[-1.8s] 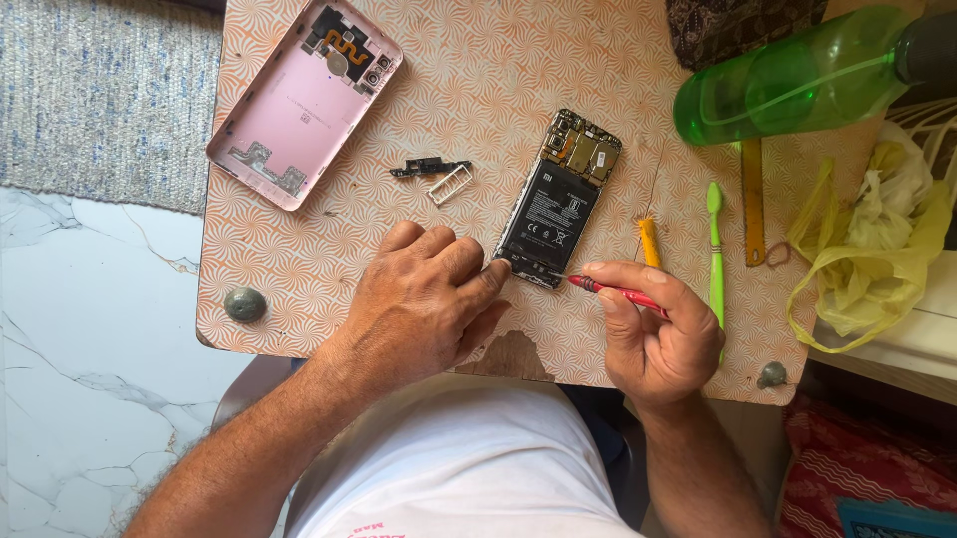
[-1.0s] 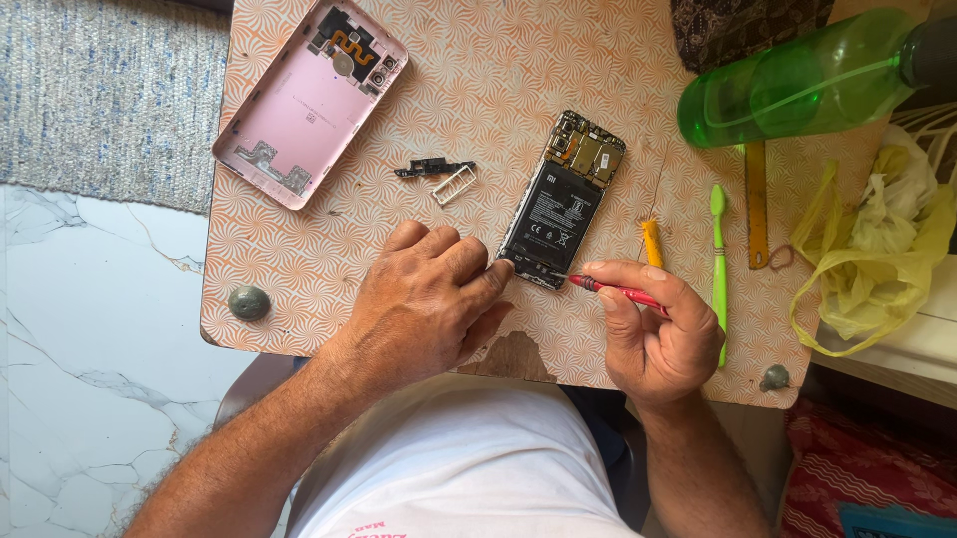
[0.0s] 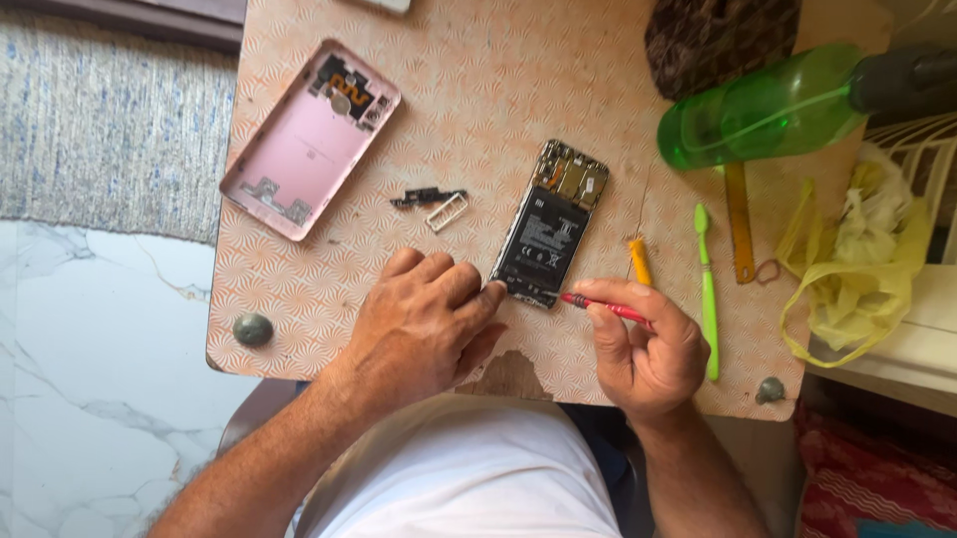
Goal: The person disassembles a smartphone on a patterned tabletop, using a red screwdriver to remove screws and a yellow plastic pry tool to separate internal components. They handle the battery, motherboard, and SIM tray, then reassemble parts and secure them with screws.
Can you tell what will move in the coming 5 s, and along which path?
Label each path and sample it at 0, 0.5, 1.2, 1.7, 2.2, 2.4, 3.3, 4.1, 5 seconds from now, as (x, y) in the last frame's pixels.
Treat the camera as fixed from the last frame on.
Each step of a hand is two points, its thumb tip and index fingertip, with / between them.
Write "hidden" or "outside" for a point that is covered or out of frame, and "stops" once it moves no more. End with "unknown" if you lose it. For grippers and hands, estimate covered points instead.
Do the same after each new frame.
red screwdriver: (601, 306) (590, 307) (621, 297) (650, 296) (572, 314) (534, 318) (479, 372) (426, 396) (420, 535)
left hand: (501, 335)/(500, 293) (487, 329)/(482, 287) (500, 307)/(492, 294) (526, 307)/(522, 296) (427, 315)/(418, 324) (322, 323)/(313, 320) (129, 386)/(103, 390) (295, 424)/(294, 418) outside
right hand: (596, 303)/(614, 288) (579, 303)/(592, 289) (625, 295)/(664, 271) (673, 295)/(735, 267) (572, 333)/(627, 301) (520, 346)/(577, 303) (431, 415)/(485, 387) (376, 462)/(413, 443) outside

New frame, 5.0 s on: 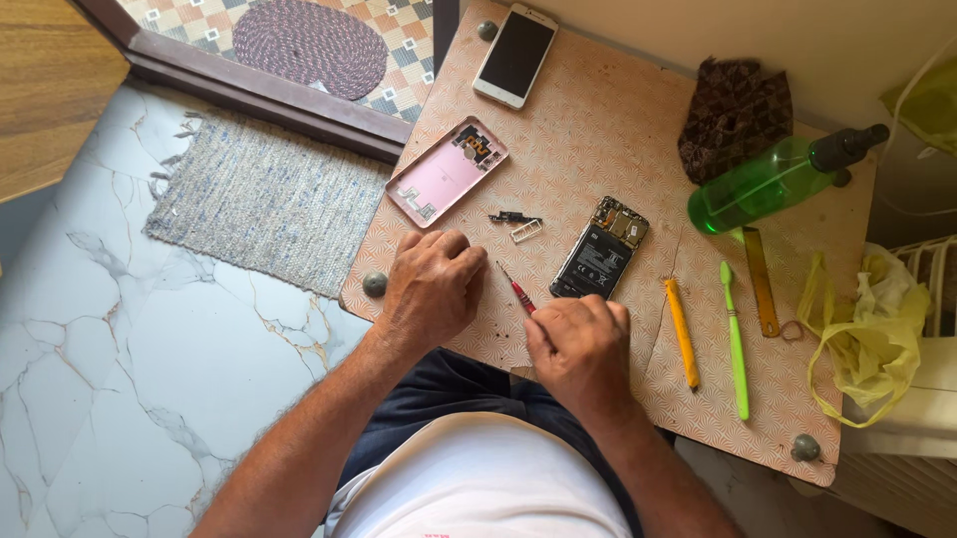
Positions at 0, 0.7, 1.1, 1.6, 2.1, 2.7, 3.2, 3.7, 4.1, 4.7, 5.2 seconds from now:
red screwdriver: (522, 296) (429, 386) stops
small black plastic phone bracket: (514, 218) (541, 251) (524, 312) (440, 345) (496, 381) (491, 356) (504, 330) (522, 324) (504, 334) (502, 342) (509, 341)
green toothbrush: (736, 341) (736, 341) (736, 341) (652, 281) (517, 274) (463, 231) (398, 270) (408, 249) (420, 207) (448, 210) (456, 226)
left hand: (482, 268)/(479, 262) (488, 266)/(479, 254) (498, 235)/(519, 221) (435, 242)/(460, 232) (467, 288)/(505, 279) (428, 264)/(474, 261) (415, 245)/(458, 249) (399, 236)/(441, 244) (386, 236)/(430, 240) (407, 241)/(451, 247) (429, 243)/(447, 247)
right hand: (531, 322)/(539, 320) (522, 206)/(525, 199) (525, 241)/(543, 227) (653, 325)/(681, 316) (532, 344)/(534, 301) (492, 298)/(490, 260) (474, 339)/(435, 292) (494, 317)/(451, 271) (491, 282)/(466, 232) (501, 286)/(489, 241) (506, 298)/(491, 256)

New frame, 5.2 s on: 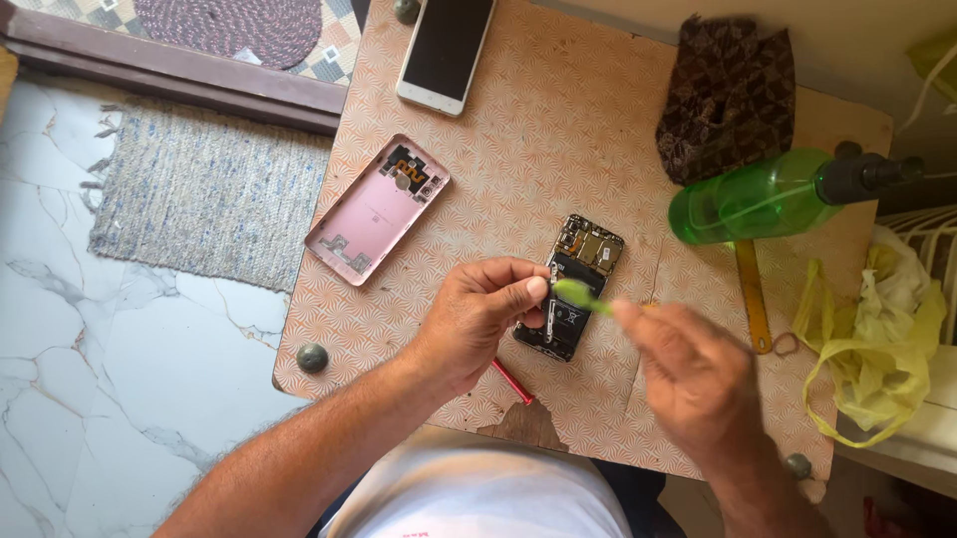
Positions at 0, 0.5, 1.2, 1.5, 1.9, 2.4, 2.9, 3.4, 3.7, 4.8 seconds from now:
small black plastic phone bracket: (550, 306) (547, 301) (604, 327) (606, 323) (618, 313) (609, 305) (623, 287) (618, 224) (613, 213) (605, 221)
green toothbrush: (618, 311) (669, 329) (779, 376) (779, 376) (779, 376) (779, 376) (779, 376) hidden hidden hidden
left hand: (539, 283)/(551, 282) (542, 290)/(553, 290) (592, 341)/(612, 309) (595, 346)/(606, 296) (592, 326)/(600, 310) (600, 329)/(602, 297) (605, 276)/(597, 273) (586, 298)/(583, 262) (575, 328)/(566, 268) (570, 329)/(569, 216)
right hand: (624, 333)/(615, 304) (666, 340)/(664, 313) (648, 358)/(662, 318) (619, 339)/(622, 307) (638, 323)/(646, 300) (616, 329)/(622, 293) (633, 305)/(645, 287) (631, 235)/(633, 219) (629, 226)/(629, 210) (619, 227)/(615, 223)

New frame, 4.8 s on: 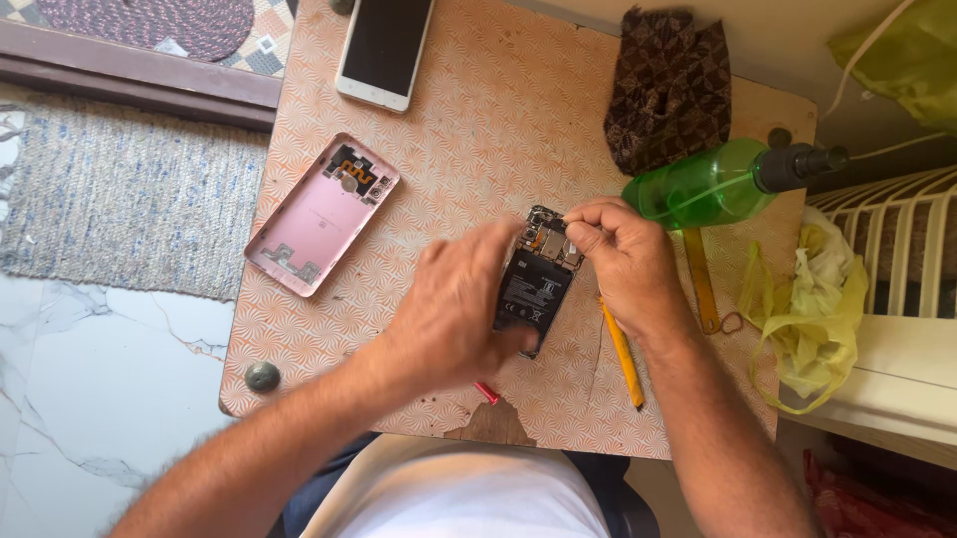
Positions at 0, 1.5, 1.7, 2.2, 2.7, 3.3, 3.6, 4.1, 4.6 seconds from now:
opened smartphone with exposed battery: (537, 281) (524, 268) (524, 269) (523, 273) (524, 273) (529, 263) (535, 259) (538, 255) (545, 255)
small black plastic phone bracket: (555, 223) (535, 197) (535, 200) (539, 204) (554, 205) (560, 193) (570, 190) (546, 195) (556, 197)
left hand: (525, 336)/(517, 222) (515, 214)/(532, 203) (516, 214)/(533, 204) (530, 195)/(530, 208) (530, 195)/(527, 208) (544, 186)/(538, 196) (553, 184)/(548, 187) (543, 205)/(545, 182) (546, 206)/(547, 187)
right hand: (569, 228)/(565, 225) (556, 211)/(557, 185) (559, 211)/(559, 188) (555, 221)/(550, 197) (579, 217)/(573, 198) (581, 216)/(588, 201) (584, 213)/(591, 180) (572, 223)/(582, 195) (571, 223)/(580, 188)

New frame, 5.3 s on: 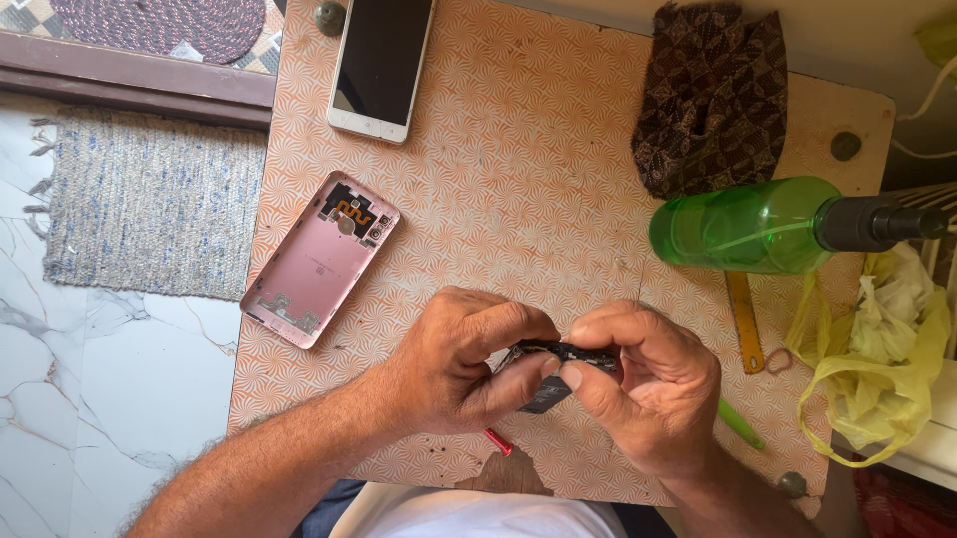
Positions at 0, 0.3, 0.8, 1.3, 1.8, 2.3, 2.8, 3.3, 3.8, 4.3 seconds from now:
opened smartphone with exposed battery: (552, 374) (559, 373) (564, 388) (557, 401) (577, 426) (580, 430) (577, 429) (567, 383) (547, 396) (550, 391)
small black plastic phone bracket: (565, 350) (576, 351) (589, 386) (576, 415) (585, 447) (591, 455) (587, 455) (598, 359) (617, 372) (694, 372)
left hand: (552, 367)/(549, 345) (555, 366)/(551, 342) (565, 405)/(564, 368) (556, 432)/(556, 389) (563, 442)/(563, 402) (567, 442)/(565, 414) (566, 442)/(566, 409) (564, 379)/(561, 339) (556, 367)/(561, 337) (556, 361)/(565, 332)
right hand: (571, 375)/(578, 339) (572, 380)/(578, 334) (592, 397)/(605, 357) (588, 411)/(602, 376) (585, 452)/(606, 399) (586, 441)/(604, 404) (583, 441)/(602, 404) (607, 361)/(616, 330) (635, 356)/(650, 345) (689, 369)/(709, 349)

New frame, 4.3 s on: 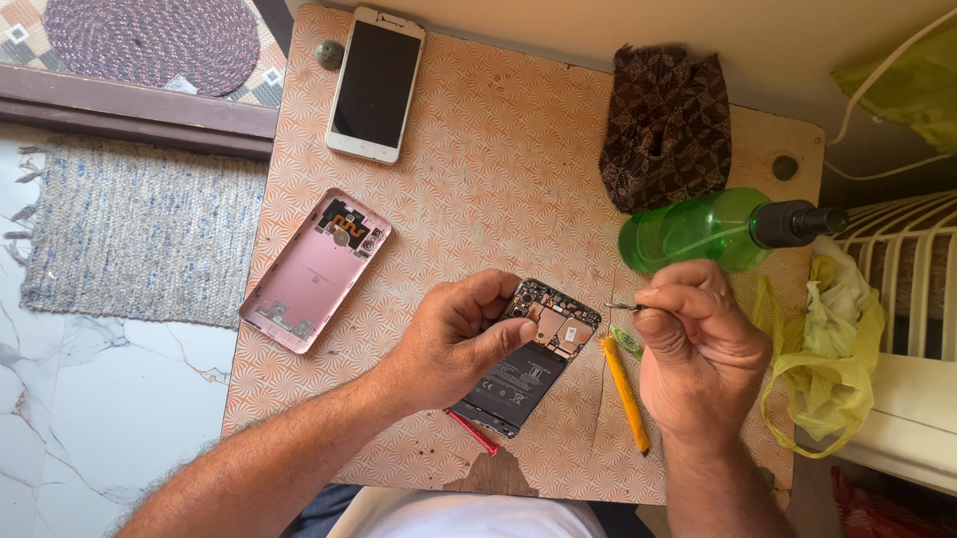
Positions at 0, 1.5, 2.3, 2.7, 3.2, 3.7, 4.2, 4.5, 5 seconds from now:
opened smartphone with exposed battery: (525, 357) (524, 350) (518, 361) (532, 358) (526, 364) (530, 371) (531, 396) (544, 402) (535, 388)
small black plastic phone bracket: (627, 306) (551, 312) stops
left hand: (529, 330)/(536, 308) (526, 336)/(516, 313) (526, 342)/(514, 326) (530, 353)/(524, 326) (536, 352)/(538, 327) (536, 353)/(535, 335) (538, 376)/(532, 354) (546, 381)/(541, 360) (538, 361)/(534, 341)
right hand: (634, 323)/(649, 305) (560, 328)/(563, 310) (559, 330)/(560, 317) (561, 345)/(576, 312) (553, 361)/(570, 336) (616, 357)/(646, 333) outside/(637, 515) unknown

